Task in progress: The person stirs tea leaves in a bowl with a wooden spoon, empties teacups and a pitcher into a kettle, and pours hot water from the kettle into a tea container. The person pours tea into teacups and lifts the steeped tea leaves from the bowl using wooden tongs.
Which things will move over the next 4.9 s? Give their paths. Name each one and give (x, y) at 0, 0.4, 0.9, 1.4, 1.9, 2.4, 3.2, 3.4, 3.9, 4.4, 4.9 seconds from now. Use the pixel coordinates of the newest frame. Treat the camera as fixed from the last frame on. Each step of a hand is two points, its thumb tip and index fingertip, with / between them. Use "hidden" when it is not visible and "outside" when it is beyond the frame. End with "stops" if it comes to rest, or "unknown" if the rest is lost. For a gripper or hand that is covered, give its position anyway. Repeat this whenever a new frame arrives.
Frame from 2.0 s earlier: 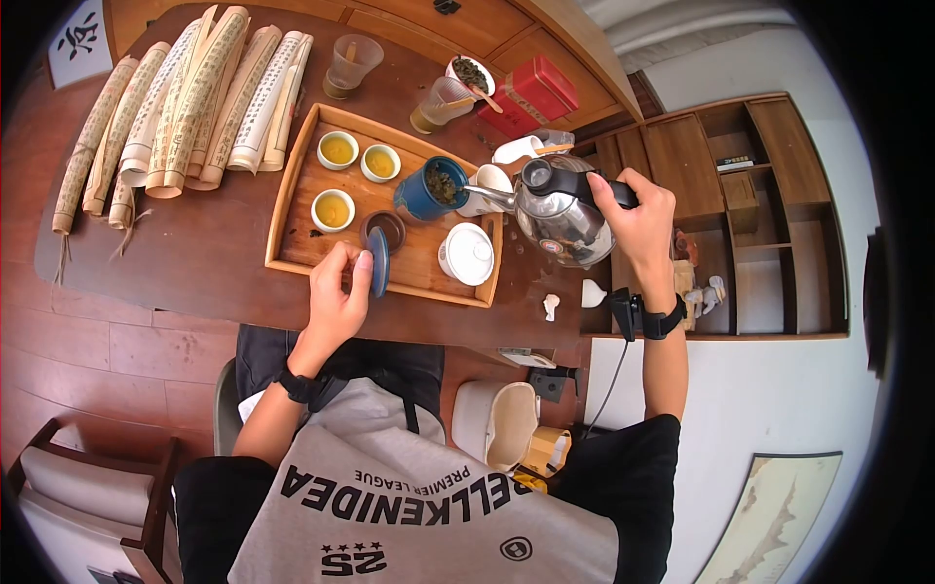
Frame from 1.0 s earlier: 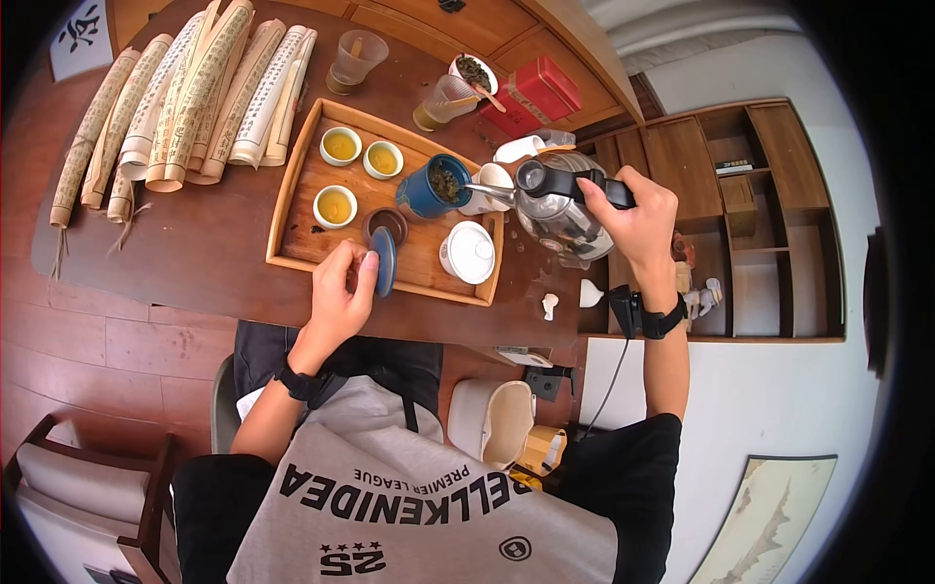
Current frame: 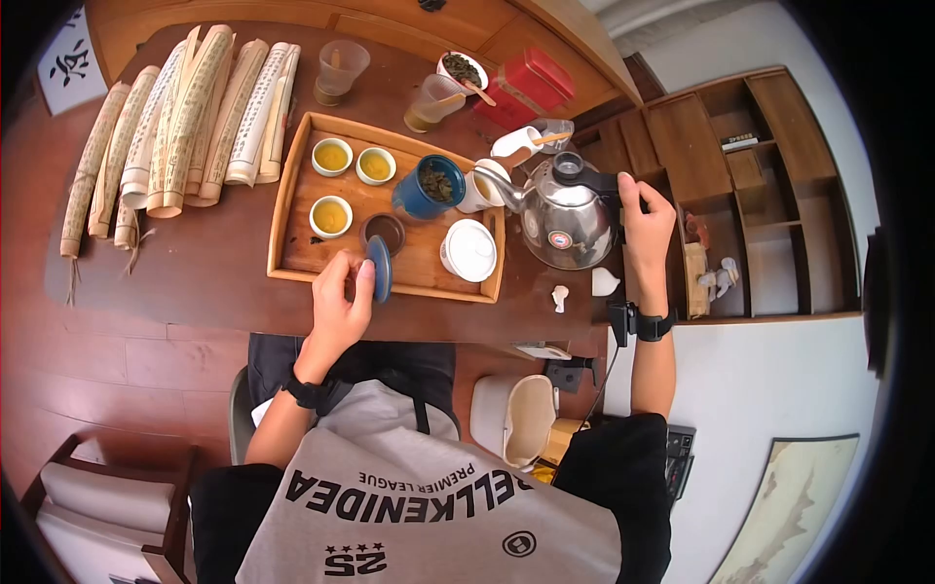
stainless steel kettle: (567, 215) (579, 246) (548, 245) stops
blue lid with red knob: (378, 270) (370, 267) (374, 268) (419, 197) (458, 182) (459, 185) (451, 183) (451, 183) (450, 182) (452, 183) (441, 182)
white gaiwan lid: (470, 250) (470, 250) (470, 250) (470, 250) (470, 250) (470, 250) (470, 250) (470, 250) (529, 241) (468, 248) (473, 251)
left hand: (370, 263)/(362, 274) (360, 257)/(360, 276) (367, 252)/(365, 274) (426, 187)/(400, 201) (463, 182)/(450, 176) (445, 220)/(471, 168) (437, 222)/(469, 167) (438, 221)/(471, 172) (431, 220)/(471, 173) (438, 221)/(472, 171) (431, 220)/(457, 163)
right hand: (618, 177)/(624, 201) (649, 258)/(623, 269) (586, 276)/(568, 271) (561, 318)/(551, 312) (550, 310)/(545, 308) (550, 310)/(544, 308) (549, 308)/(547, 309) (510, 274)/(528, 266) (549, 242)/(555, 238) (481, 252)/(496, 246) (529, 286)/(529, 289)

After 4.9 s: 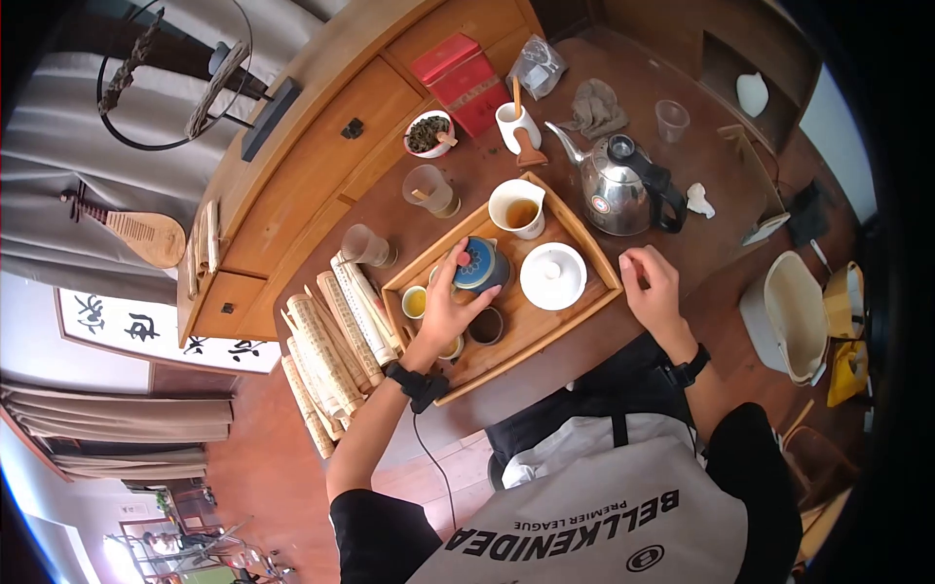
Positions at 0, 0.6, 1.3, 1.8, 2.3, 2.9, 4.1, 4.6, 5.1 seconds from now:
blue ceramic tea container: (484, 269) (479, 270) (443, 286) (430, 341) (440, 341) (443, 340) (445, 339) (443, 333) (428, 310)
blue lid with red knob: (470, 263) (471, 261) (437, 268) (434, 327) (447, 328) (455, 327) (461, 325) (457, 319) (435, 286)
left hand: (496, 291)/(464, 239) (502, 281)/(466, 237) (465, 297)/(442, 242) (449, 355)/(438, 302) (458, 359)/(452, 307) (463, 357)/(458, 307) (466, 354)/(466, 310) (467, 349)/(463, 302) (455, 319)/(444, 269)
right hand: (623, 258)/(628, 259) (645, 258)/(644, 267) (643, 261)/(646, 275) stops

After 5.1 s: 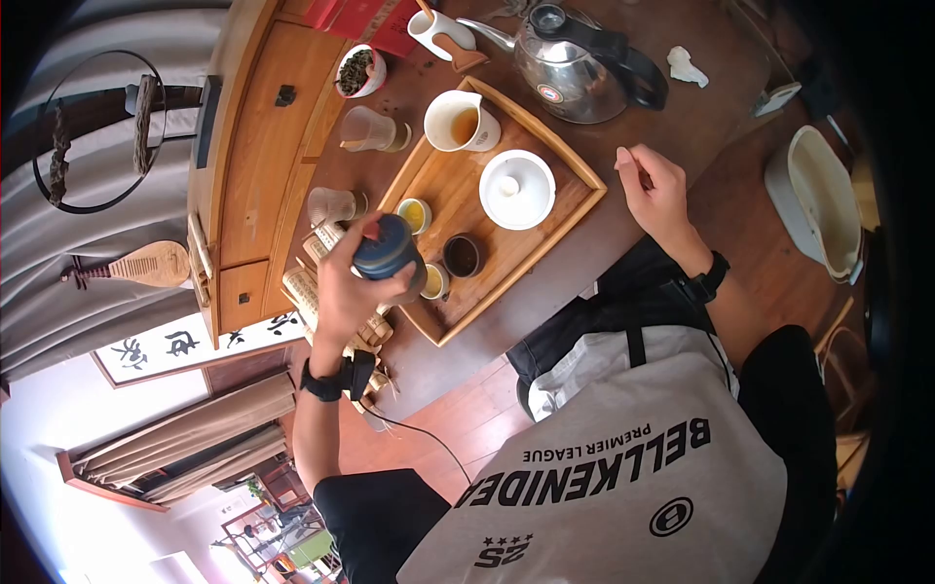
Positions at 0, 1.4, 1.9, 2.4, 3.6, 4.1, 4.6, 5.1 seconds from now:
blue ceramic tea container: (392, 260) (404, 133) (406, 129) (408, 134) (402, 125) stops
blue lid with red knob: (380, 241) (421, 124) (423, 120) (424, 127) (416, 118) (404, 110) (414, 111) (416, 111)
left hand: (409, 269)/(385, 219) (415, 155)/(419, 110) (411, 148)/(422, 103) (408, 154)/(421, 108) (403, 143)/(413, 97) (390, 138)/(409, 93) (396, 141)/(415, 94) (406, 143)/(415, 93)

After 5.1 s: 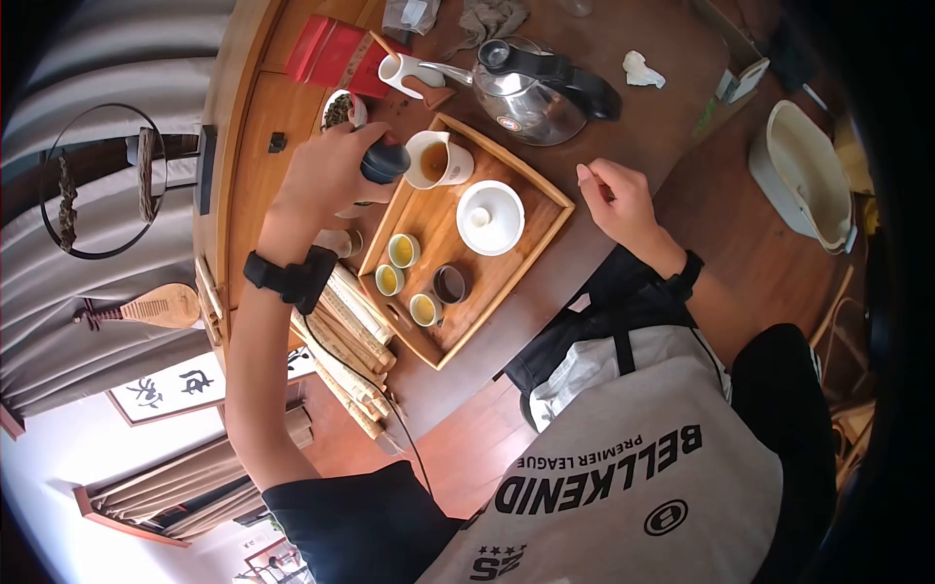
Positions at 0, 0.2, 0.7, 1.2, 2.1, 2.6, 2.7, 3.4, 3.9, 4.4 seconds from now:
blue ceramic tea container: (378, 165) (387, 172) (386, 219) (414, 220) stops
blue lid with red knob: (389, 156) (394, 162) (370, 210) (399, 219) stops
left hand: (383, 187)/(386, 140) (396, 191)/(393, 147) (398, 227)/(360, 191) (433, 232)/(383, 205) (430, 234)/(387, 212) (354, 319)/(349, 312) (366, 345)/(366, 342) (398, 396)/(434, 395) (403, 384)/(434, 390) (402, 382)/(431, 387)

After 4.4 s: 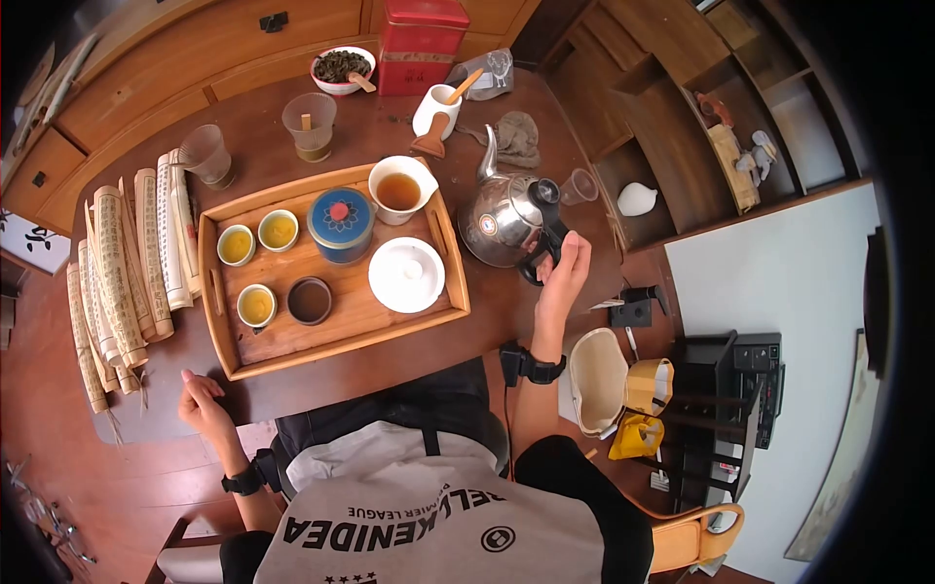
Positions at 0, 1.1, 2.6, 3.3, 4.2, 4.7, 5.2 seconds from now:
right hand: (574, 234)/(560, 237) (574, 250)/(551, 261) (560, 295)/(551, 285) (553, 293)/(545, 288) stops

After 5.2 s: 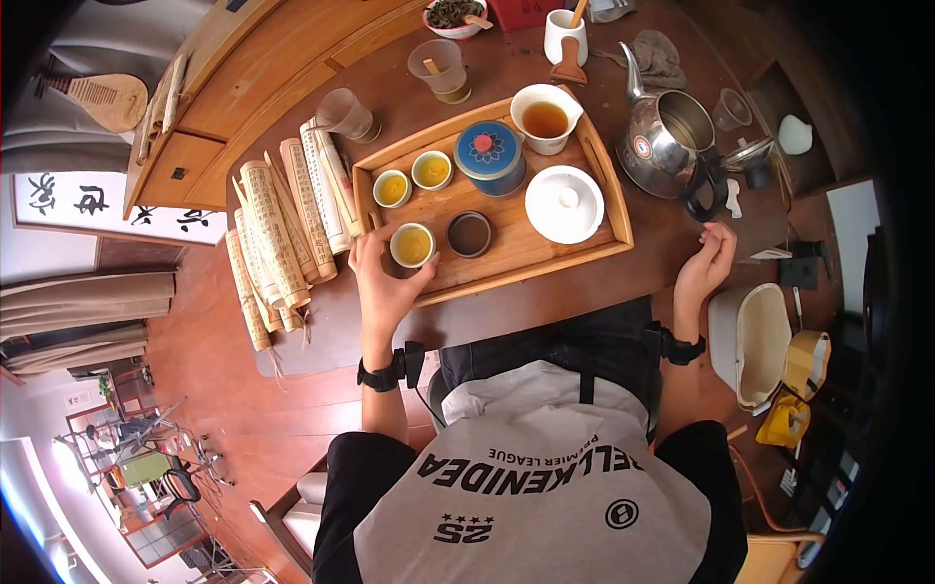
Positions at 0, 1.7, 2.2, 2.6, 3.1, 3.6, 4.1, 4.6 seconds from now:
small white teacup: (412, 245) (410, 246) (407, 249) (406, 252) (407, 251) (395, 214) (570, 67) (662, 71)
left hand: (429, 257)/(399, 231) (431, 258)/(399, 227) (428, 262)/(397, 230) (426, 261)/(393, 231) (428, 260)/(393, 230) (420, 230)/(385, 192) (592, 104)/(567, 44) (666, 98)/(663, 53)

